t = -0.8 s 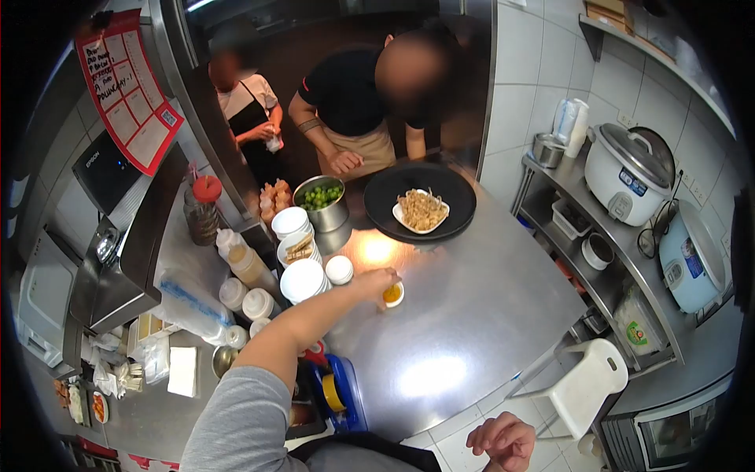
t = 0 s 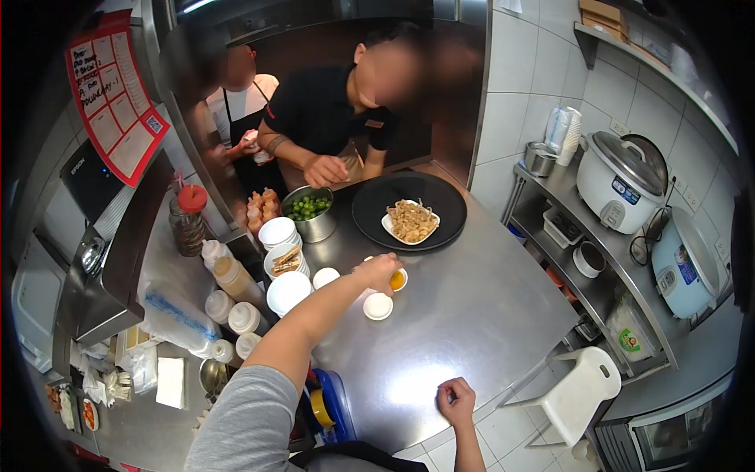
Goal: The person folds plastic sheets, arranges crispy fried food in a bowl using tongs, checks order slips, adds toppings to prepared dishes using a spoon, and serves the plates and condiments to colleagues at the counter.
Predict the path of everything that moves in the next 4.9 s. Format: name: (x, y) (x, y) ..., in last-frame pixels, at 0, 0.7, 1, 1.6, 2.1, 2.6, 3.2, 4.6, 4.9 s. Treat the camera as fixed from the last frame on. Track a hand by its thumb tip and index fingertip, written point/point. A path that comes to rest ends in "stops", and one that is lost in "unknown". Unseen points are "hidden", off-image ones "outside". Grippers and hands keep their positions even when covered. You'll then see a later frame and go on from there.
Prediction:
brown wiping cloth: (198, 422) (198, 422) (198, 422) (210, 429) (218, 433) (209, 424) (218, 431) (224, 437) (224, 437)
white square bowl of orange glazed food: (90, 414) (90, 414) (90, 414) (90, 414) (90, 414) (90, 414) (90, 414) (100, 431) (101, 406)
left hand: (387, 293)/(402, 271) (395, 306)/(405, 290) (367, 331)/(375, 323) (292, 446)/(305, 425) (216, 466)/(207, 449) (208, 447)/(206, 440) (103, 427)/(105, 426) (107, 447)/(109, 443) (107, 426)/(110, 419)
right hand: (445, 389)/(443, 389) (445, 387)/(445, 389) (445, 389)/(445, 391) (456, 393)/(454, 396) outside (189, 455)/(184, 447) (201, 451)/(195, 439) (146, 335)/(150, 334) (150, 337)/(152, 338)

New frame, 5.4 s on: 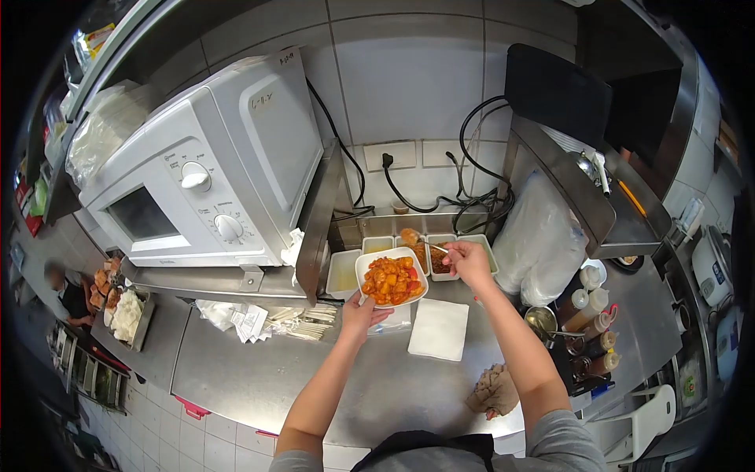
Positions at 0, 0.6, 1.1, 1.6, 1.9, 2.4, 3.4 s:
white square bowl of orange glazed food: (390, 280) (394, 278) (449, 311) (553, 376) (551, 379) (554, 375) (562, 362)
small topping spoon: (436, 248) (443, 252) (466, 270) stops
left hand: (372, 296)/(371, 291) (374, 293)/(375, 291) (405, 327)/(414, 317) (512, 378)/(523, 373) (515, 381)/(524, 377) (521, 380)/(529, 370) (522, 369)/(533, 360)
right hand: (450, 251)/(444, 250) (450, 257)/(449, 254) (547, 319)/(546, 318) (592, 337)/(590, 335) (595, 343)/(594, 343) (623, 351)/(624, 348) (610, 357)/(614, 350)

